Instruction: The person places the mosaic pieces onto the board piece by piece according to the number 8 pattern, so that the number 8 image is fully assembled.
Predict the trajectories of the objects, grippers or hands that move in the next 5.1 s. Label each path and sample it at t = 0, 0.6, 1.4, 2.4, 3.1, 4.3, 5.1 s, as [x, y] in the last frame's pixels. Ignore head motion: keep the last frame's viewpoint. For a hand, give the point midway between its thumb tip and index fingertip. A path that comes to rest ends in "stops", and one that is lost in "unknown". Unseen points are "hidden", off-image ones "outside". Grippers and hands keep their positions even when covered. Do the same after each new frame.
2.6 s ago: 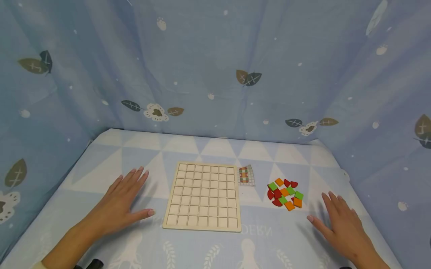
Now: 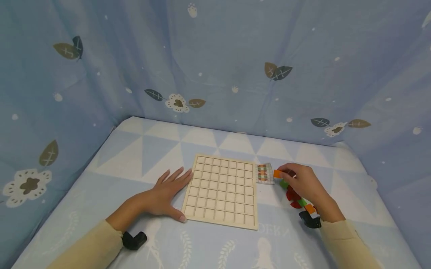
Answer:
orange square tile: [277, 173] [231, 161] [225, 163] stops
red quarter-circle tile: [297, 195] [297, 195] [297, 195] [297, 195] [297, 195] [257, 163] [233, 163]
right hand: [277, 174] [231, 160] [225, 164] [292, 186] [298, 199] [259, 164] [234, 162]

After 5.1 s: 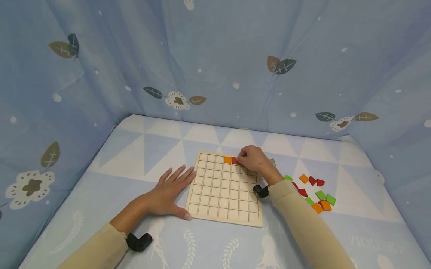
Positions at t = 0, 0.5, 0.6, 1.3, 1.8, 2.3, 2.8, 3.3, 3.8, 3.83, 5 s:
green square tile: [310, 201] [310, 201] [310, 201] [310, 201] [310, 201] [310, 201] [310, 201] [309, 198] [308, 200] [308, 200] [260, 169]
right hand: [236, 160] [235, 161] [235, 161] [230, 160] [235, 160] [275, 168] [301, 187] [308, 201] [309, 205] [309, 205] [261, 169]

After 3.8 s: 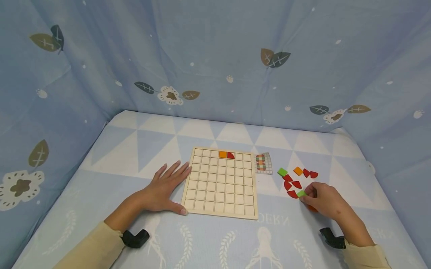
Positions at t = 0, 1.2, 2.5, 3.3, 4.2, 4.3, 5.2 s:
green square tile: [302, 194] [254, 165] [230, 162] stops
red quarter-circle tile: [292, 194] [292, 194] [292, 194] [292, 194] [290, 195] [290, 195] [279, 185]
right hand: [302, 198] [256, 164] [230, 161] [285, 171] [289, 197] [289, 198] [277, 190]

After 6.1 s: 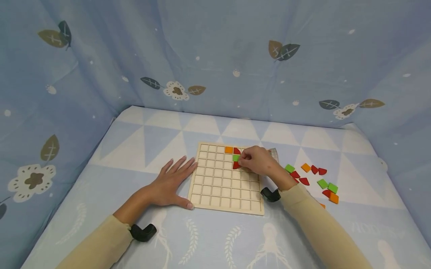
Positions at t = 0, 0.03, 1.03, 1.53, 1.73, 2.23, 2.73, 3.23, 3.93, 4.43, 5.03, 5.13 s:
orange square tile: [323, 205] [323, 205] [323, 205] [323, 205] [323, 205] [319, 206] [308, 197] [247, 164] [227, 165] stops
right hand: [238, 163] [238, 163] [273, 168] [299, 180] [302, 184] [316, 205] [307, 199] [248, 164] [226, 163] [233, 164] [275, 172] [282, 175]

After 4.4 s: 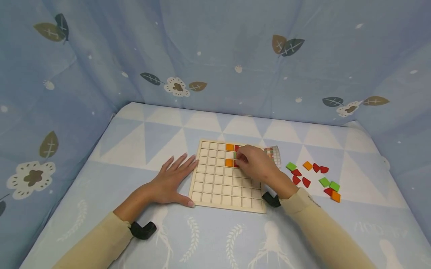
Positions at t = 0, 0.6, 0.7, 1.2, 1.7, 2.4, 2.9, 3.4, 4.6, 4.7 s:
red quarter-circle tile: [296, 173] [296, 173] [296, 173] [296, 173] [296, 172] [296, 175] [300, 186] [299, 184] [222, 159] [220, 161]
right hand: [235, 162] [277, 171] [284, 174] [301, 181] [292, 181] [293, 179] [295, 191] [294, 189] [220, 157] [219, 158]

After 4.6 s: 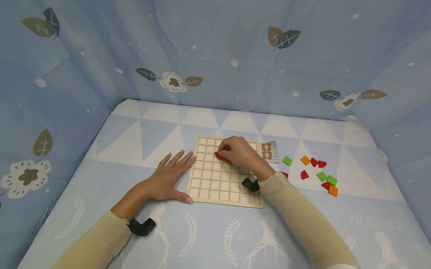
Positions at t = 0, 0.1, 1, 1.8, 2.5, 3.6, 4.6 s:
green square tile: [287, 161] [287, 161] [287, 161] [287, 161] [287, 160] [287, 161] [232, 146]
right hand: [217, 153] [216, 154] [215, 157] [246, 151] [287, 158] [288, 163] [232, 144]

